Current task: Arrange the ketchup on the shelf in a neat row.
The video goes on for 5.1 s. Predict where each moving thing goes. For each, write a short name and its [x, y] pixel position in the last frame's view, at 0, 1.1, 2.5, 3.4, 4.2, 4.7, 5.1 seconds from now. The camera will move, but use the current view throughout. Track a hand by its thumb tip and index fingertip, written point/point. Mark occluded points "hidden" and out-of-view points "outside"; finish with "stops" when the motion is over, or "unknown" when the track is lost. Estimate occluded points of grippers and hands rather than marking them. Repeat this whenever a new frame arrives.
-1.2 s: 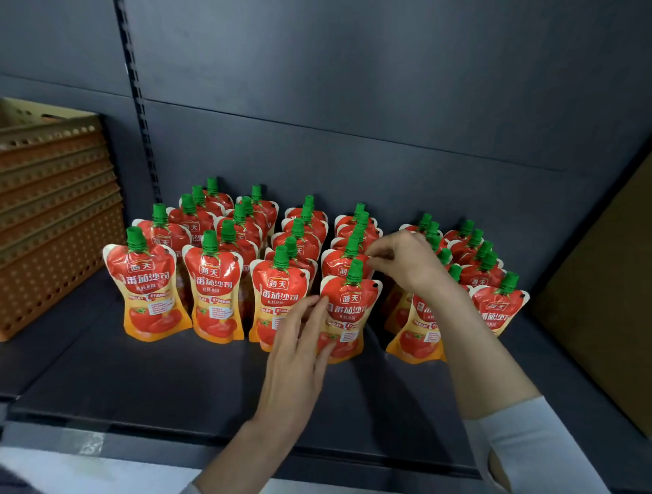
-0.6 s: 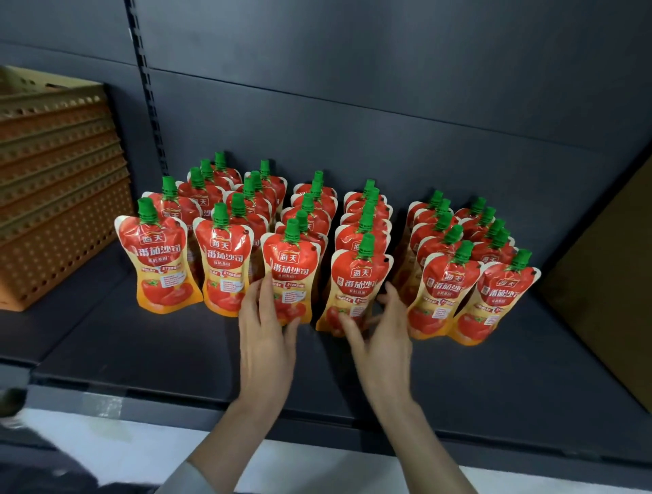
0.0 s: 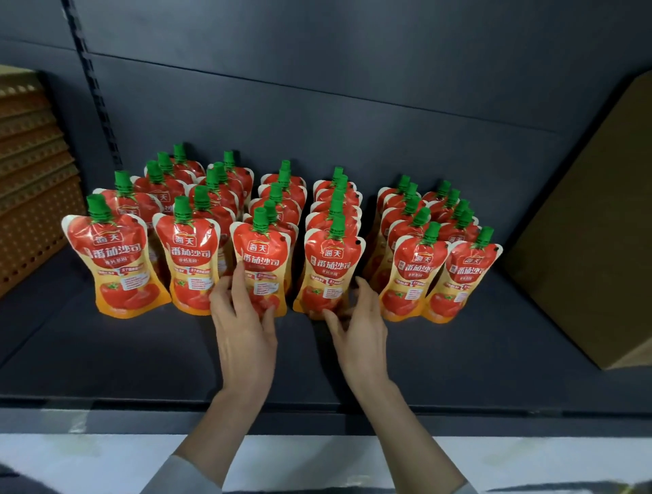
red ketchup pouch with green cap: [262, 265] [238, 256] stops
red ketchup pouch with green cap: [328, 273] [348, 274] stops
red ketchup pouch with green cap: [413, 275] [408, 280] [395, 283] stops
red ketchup pouch with green cap: [461, 279] [437, 279] [448, 284] stops
red ketchup pouch with green cap: [405, 238] [405, 238] [415, 238] [389, 234] stops
red ketchup pouch with green cap: [456, 236] [456, 236] [461, 237] [442, 235] stops
red ketchup pouch with green cap: [400, 220] [400, 220] [400, 220] [406, 220] [385, 217] stops
red ketchup pouch with green cap: [452, 222] [452, 222] [452, 222] [458, 227] [432, 220] stops
red ketchup pouch with green cap: [401, 205] [401, 205] [401, 205] [401, 205] [401, 205] [397, 206] [382, 204]
red ketchup pouch with green cap: [445, 211] [445, 211] [445, 211] [445, 211] [445, 211] [447, 213] [425, 208]
left hand: [269, 309]/[238, 267] [393, 302]/[380, 283] [428, 208]/[432, 198] [422, 193]/[420, 183] [412, 183]/[411, 173] [404, 189]/[408, 182] [402, 182]/[400, 176]
right hand: [326, 310]/[353, 279] [426, 311]/[427, 290] [466, 211]/[464, 208] [459, 195]/[455, 189] [454, 177]/[448, 174] [439, 197]/[437, 195] [435, 175]/[431, 175]

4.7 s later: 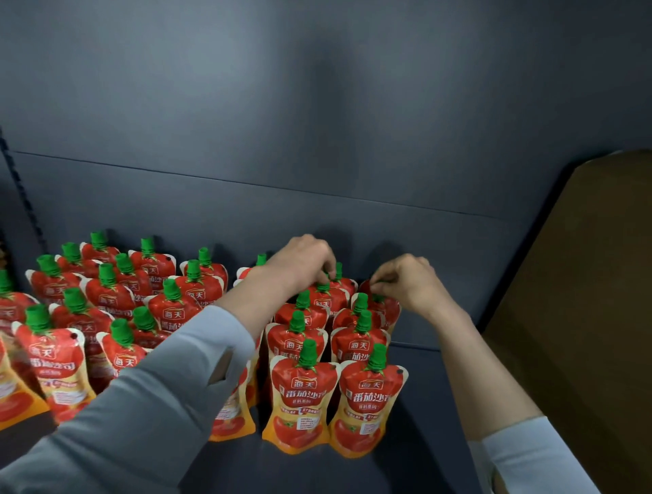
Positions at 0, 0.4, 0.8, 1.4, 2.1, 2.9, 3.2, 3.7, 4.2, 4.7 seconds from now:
red ketchup pouch with green cap: [124, 355] [124, 355] [124, 355] [124, 355] [124, 355] [124, 355] [124, 355] [149, 366] [165, 361] [167, 365]
red ketchup pouch with green cap: [230, 405] [230, 405] [230, 405] [230, 405] [230, 405] [230, 405] [230, 405] [230, 405] [216, 385] [217, 385]
red ketchup pouch with green cap: [301, 402] [301, 402] [301, 402] [301, 402] [304, 402] [290, 401] [290, 401] [251, 430] outside outside
red ketchup pouch with green cap: [367, 407] [367, 407] [367, 407] [367, 407] [365, 407] [345, 403] stops
red ketchup pouch with green cap: [324, 298] [303, 298] stops
red ketchup pouch with green cap: [381, 307] [353, 302] stops
red ketchup pouch with green cap: [341, 286] [341, 286] [333, 286] [306, 282] stops
red ketchup pouch with green cap: [380, 294] [383, 298] [379, 296] [355, 286] stops
left hand: [327, 281]/[334, 272] [323, 275]/[325, 266] [338, 272]/[342, 263] [311, 265]/[319, 245] [306, 379]/[303, 340] [219, 431]/[191, 403] [220, 436]/[177, 397] [156, 428]/[108, 395] [158, 417]/[111, 381] [162, 411]/[109, 371]
right hand: [371, 289]/[369, 286] [364, 265]/[362, 265] [375, 276]/[370, 269] [359, 264]/[358, 254] [357, 448]/[354, 409] [355, 429]/[373, 441] [296, 443]/[311, 419] [246, 448]/[260, 427] [217, 422]/[240, 401] [162, 302]/[154, 289]

